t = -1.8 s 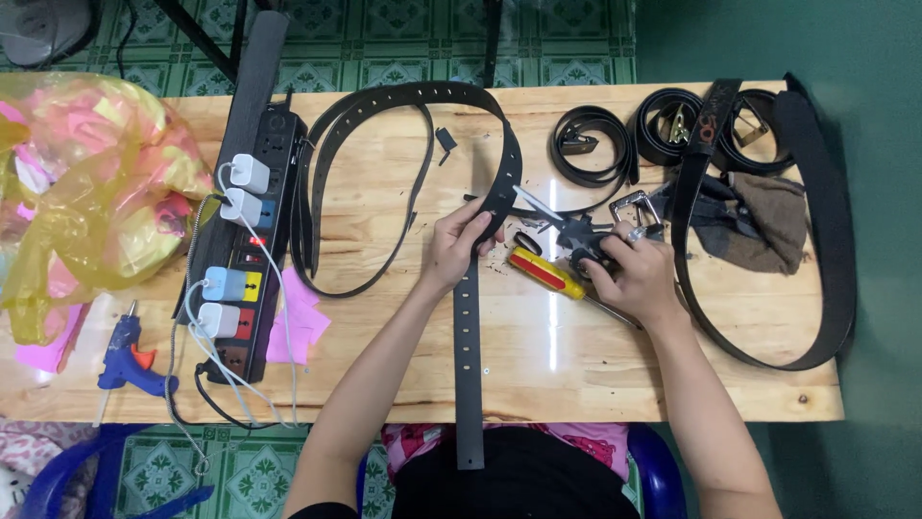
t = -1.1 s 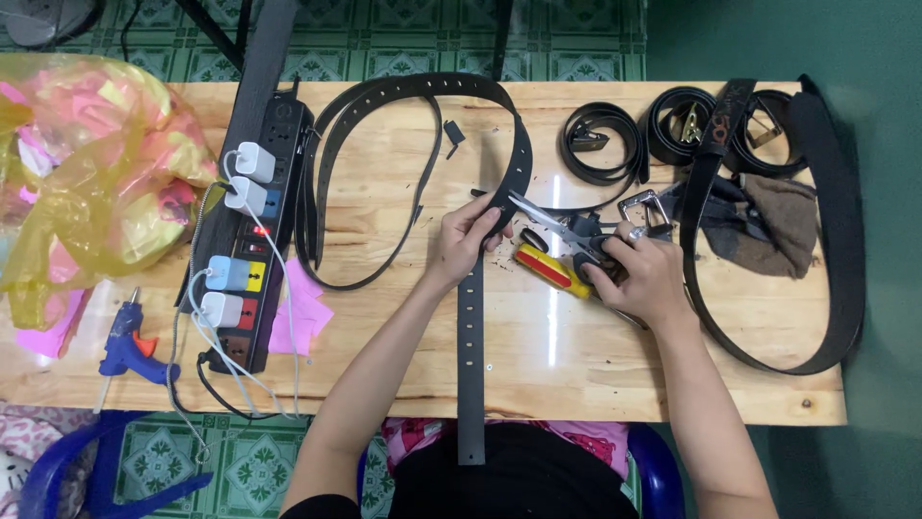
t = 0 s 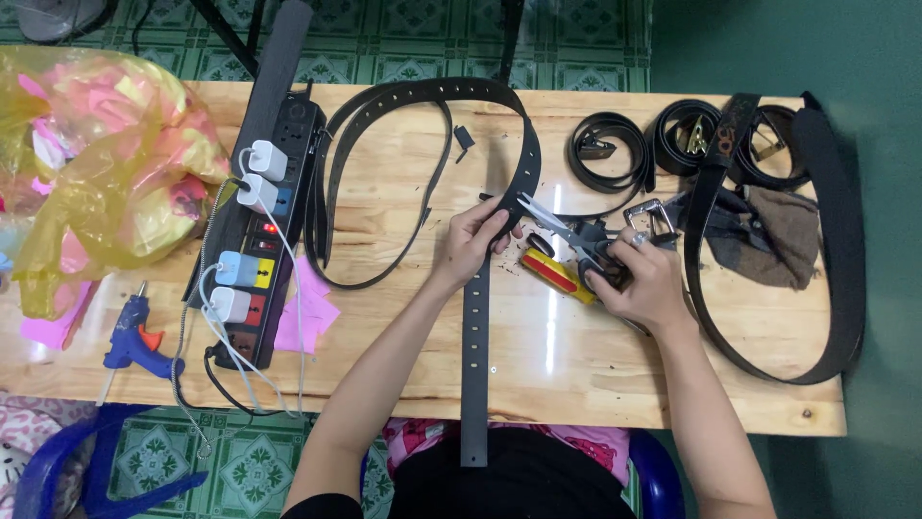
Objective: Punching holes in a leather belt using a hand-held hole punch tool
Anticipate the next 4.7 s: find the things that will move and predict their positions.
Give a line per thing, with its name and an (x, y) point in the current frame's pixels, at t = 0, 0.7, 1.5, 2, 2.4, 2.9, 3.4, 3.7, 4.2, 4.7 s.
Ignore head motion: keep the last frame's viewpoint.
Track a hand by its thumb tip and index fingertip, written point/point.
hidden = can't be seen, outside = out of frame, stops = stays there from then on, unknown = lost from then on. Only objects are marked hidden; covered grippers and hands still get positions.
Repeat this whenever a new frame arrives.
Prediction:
black leather belt with punched holes: (530, 153) (531, 154) (529, 153) (531, 148) (519, 149) (521, 151) (525, 151) (527, 152) (524, 152) (511, 144)

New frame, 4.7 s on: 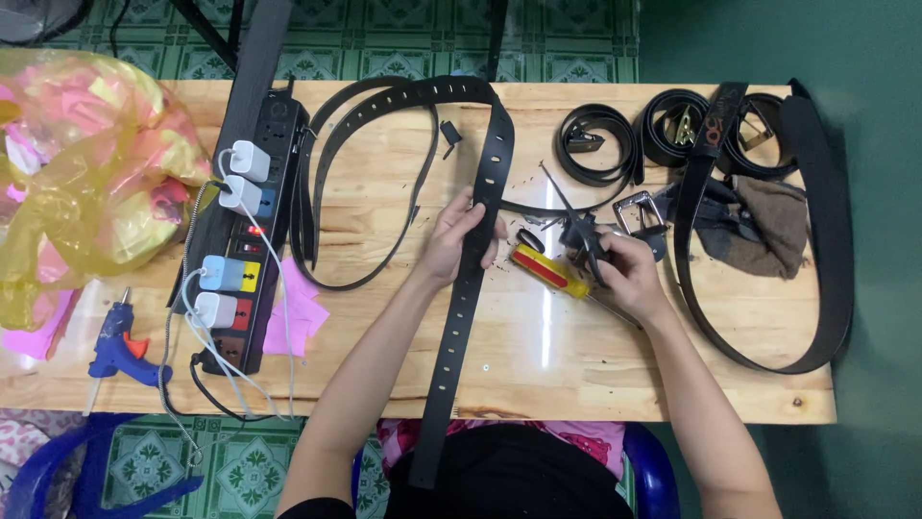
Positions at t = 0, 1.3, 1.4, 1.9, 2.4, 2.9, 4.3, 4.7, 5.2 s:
black leather belt with punched holes: (498, 140) (507, 141) (510, 144) (513, 146) stops
right hand: (577, 260)/(593, 265) (580, 259)/(601, 256) (581, 259)/(606, 256) (584, 270)/(614, 258) (581, 263)/(605, 258) stops

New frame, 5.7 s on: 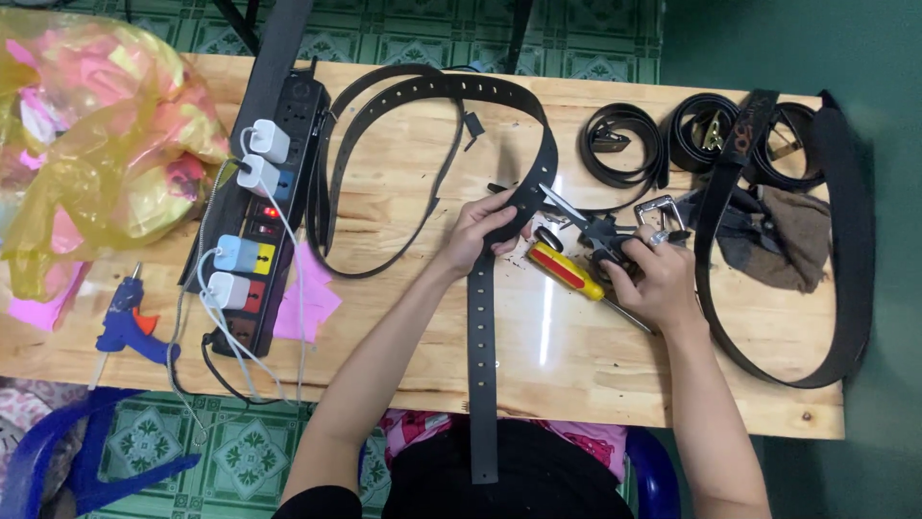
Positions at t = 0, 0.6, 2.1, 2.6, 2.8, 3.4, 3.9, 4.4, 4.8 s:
right hand: (607, 259)/(626, 260) (605, 263)/(629, 261) (601, 264)/(630, 263) (611, 255)/(636, 262) (609, 256)/(628, 254) (596, 261)/(631, 263) (594, 263)/(622, 265) (589, 263)/(621, 266) (584, 267)/(613, 266)

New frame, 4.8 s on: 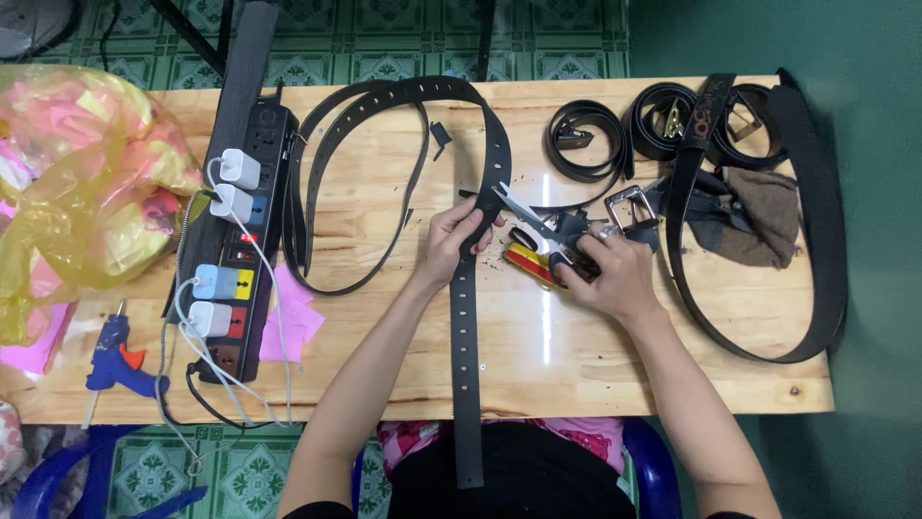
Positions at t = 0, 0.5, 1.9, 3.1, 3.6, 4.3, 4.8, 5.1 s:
black leather belt with punched holes: (497, 143) (500, 143) (461, 129) (474, 139) (480, 130) (486, 136) (495, 142) (494, 140)
left hand: (481, 212)/(497, 191) (481, 209)/(498, 191) (443, 184)/(468, 185) (480, 201)/(482, 204) (463, 183)/(476, 182) (477, 189)/(483, 195) (485, 197)/(502, 200) (485, 197)/(502, 200)

